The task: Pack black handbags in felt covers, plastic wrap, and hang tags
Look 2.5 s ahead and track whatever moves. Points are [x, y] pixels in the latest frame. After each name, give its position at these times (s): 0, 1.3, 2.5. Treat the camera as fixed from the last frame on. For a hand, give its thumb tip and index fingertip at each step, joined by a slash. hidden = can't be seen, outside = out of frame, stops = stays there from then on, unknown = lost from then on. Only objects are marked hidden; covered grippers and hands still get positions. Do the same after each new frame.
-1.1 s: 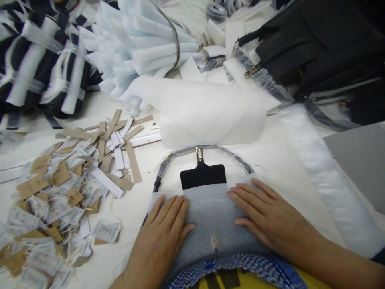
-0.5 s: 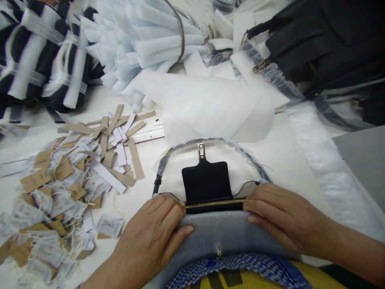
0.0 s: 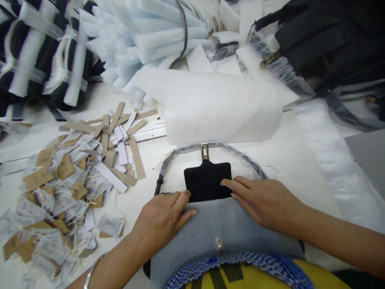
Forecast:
black handbag with gold clasp: [214, 213] [215, 220] [218, 250]
translucent white felt cover: [217, 231] [228, 245] [225, 279]
left hand: [195, 203]/[188, 191] [222, 257]/[225, 222] [222, 284]/[221, 262]
right hand: [236, 187]/[222, 175] [236, 186]/[226, 174] [237, 243]/[217, 245]

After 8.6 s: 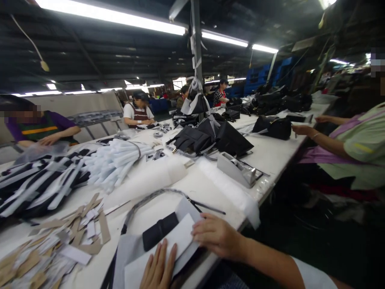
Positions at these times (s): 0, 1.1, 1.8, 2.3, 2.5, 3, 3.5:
translucent white felt cover: [156, 254] [159, 256] [155, 265] [144, 253] [140, 250] [134, 252] [148, 252]
rectangular white foam pad: [162, 257] [164, 253] [158, 259] [142, 259] [138, 255] [137, 253] [156, 247]
translucent plastic wrap strip: hidden hidden hidden [229, 193] [226, 193] [206, 253] hidden
left hand: [172, 261]/[176, 242] [172, 261]/[175, 236] [171, 267]/[169, 241] [145, 276]/[149, 238] [146, 266]/[143, 236] [145, 266]/[143, 234] [153, 273]/[163, 234]
right hand: [201, 235]/[194, 232] [223, 199]/[223, 201] [204, 228]/[199, 224] [226, 193]/[221, 185] [223, 194]/[219, 193] [194, 230]/[188, 213] unknown

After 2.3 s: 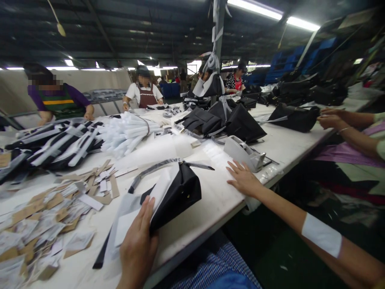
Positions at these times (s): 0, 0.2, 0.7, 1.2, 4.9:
translucent white felt cover: [147, 205] [144, 202] [138, 202] [151, 205] [164, 210]
rectangular white foam pad: [145, 209] [142, 205] [141, 203] [158, 202] [167, 210]
translucent plastic wrap strip: [232, 173] [229, 172] [202, 217] hidden hidden
left hand: [147, 223]/[152, 193] [148, 215]/[147, 190] [147, 215]/[147, 188] [154, 222]/[165, 193] [158, 225]/[176, 200]
right hand: [228, 172]/[224, 165] [225, 173]/[222, 171] [194, 198]/[189, 183] unknown

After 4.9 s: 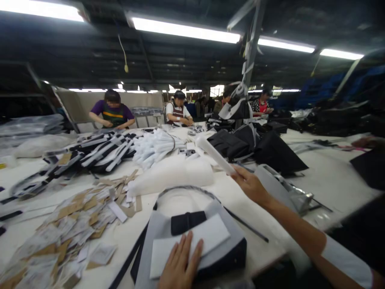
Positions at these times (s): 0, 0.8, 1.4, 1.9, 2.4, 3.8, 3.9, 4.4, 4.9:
black handbag with gold clasp: [190, 233] [193, 241] [195, 244] [192, 241] [192, 241] [189, 243] [187, 245] stops
translucent white felt cover: [186, 243] [186, 250] [188, 256] [188, 255] [188, 254] [190, 257] [188, 258] [187, 256] [186, 255]
rectangular white foam pad: [190, 244] [193, 247] [192, 251] [190, 248] [190, 248] [190, 254] [187, 260] stops
translucent plastic wrap strip: hidden hidden hidden hidden hidden [208, 214] [204, 210] [186, 190] [190, 201]
long white foam sleeve: [215, 156] [219, 281] outside outside outside hidden hidden hidden hidden
left hand: [178, 261]/[202, 235] [199, 275]/[201, 231] [190, 263]/[209, 240] [203, 263]/[209, 240] [206, 263]/[213, 239] [201, 269]/[213, 247] [199, 274]/[212, 251] stops
right hand: [231, 170]/[227, 161] [227, 271]/[219, 264] [236, 262]/[225, 244] [240, 265]/[229, 250] outside [196, 194]/[196, 191] [190, 197]/[195, 196] [185, 189]/[188, 187] [199, 190]/[194, 197]

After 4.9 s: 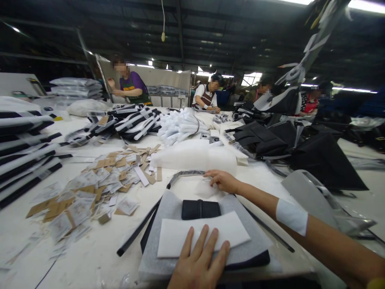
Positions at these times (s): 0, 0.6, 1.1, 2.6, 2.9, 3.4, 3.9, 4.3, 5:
translucent plastic wrap strip: [208, 185] [213, 188] [216, 187] [214, 185] [213, 186] [231, 213] [234, 232] [235, 236] [232, 233]
left hand: [216, 252]/[227, 238] [217, 254]/[229, 239] [220, 253]/[228, 238] [219, 253]/[228, 237] [213, 251]/[227, 236] [215, 253]/[230, 236] [213, 251]/[227, 236] [217, 254]/[237, 236] [231, 263]/[238, 242]
right hand: [219, 178]/[213, 183] [210, 180]/[206, 173] [207, 168]/[206, 170] [212, 165]/[208, 164] [213, 164]/[209, 163] [239, 208]/[232, 210] [250, 251]/[235, 242] [255, 272]/[235, 251] [218, 211]/[215, 201]

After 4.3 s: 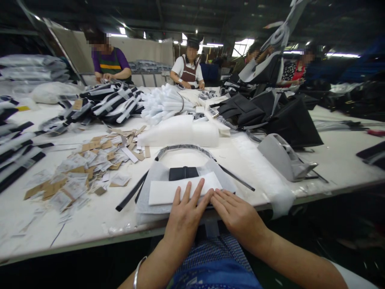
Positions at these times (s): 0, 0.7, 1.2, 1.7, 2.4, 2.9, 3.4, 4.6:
translucent plastic wrap strip: [210, 183] [210, 183] [212, 186] [213, 185] [205, 221] [212, 229] [219, 235] [212, 183]
left hand: [197, 197]/[212, 183] [207, 201]/[213, 187] [206, 201]/[213, 188] [201, 201]/[213, 188] [198, 202]/[214, 188] [208, 200]/[214, 189] stops
right hand: [221, 201]/[210, 192] [200, 171]/[198, 165] [203, 168]/[206, 169] [227, 227]/[215, 221] [220, 221]/[209, 217] [222, 224]/[211, 221] [231, 233]/[218, 230] [214, 183]/[218, 183]

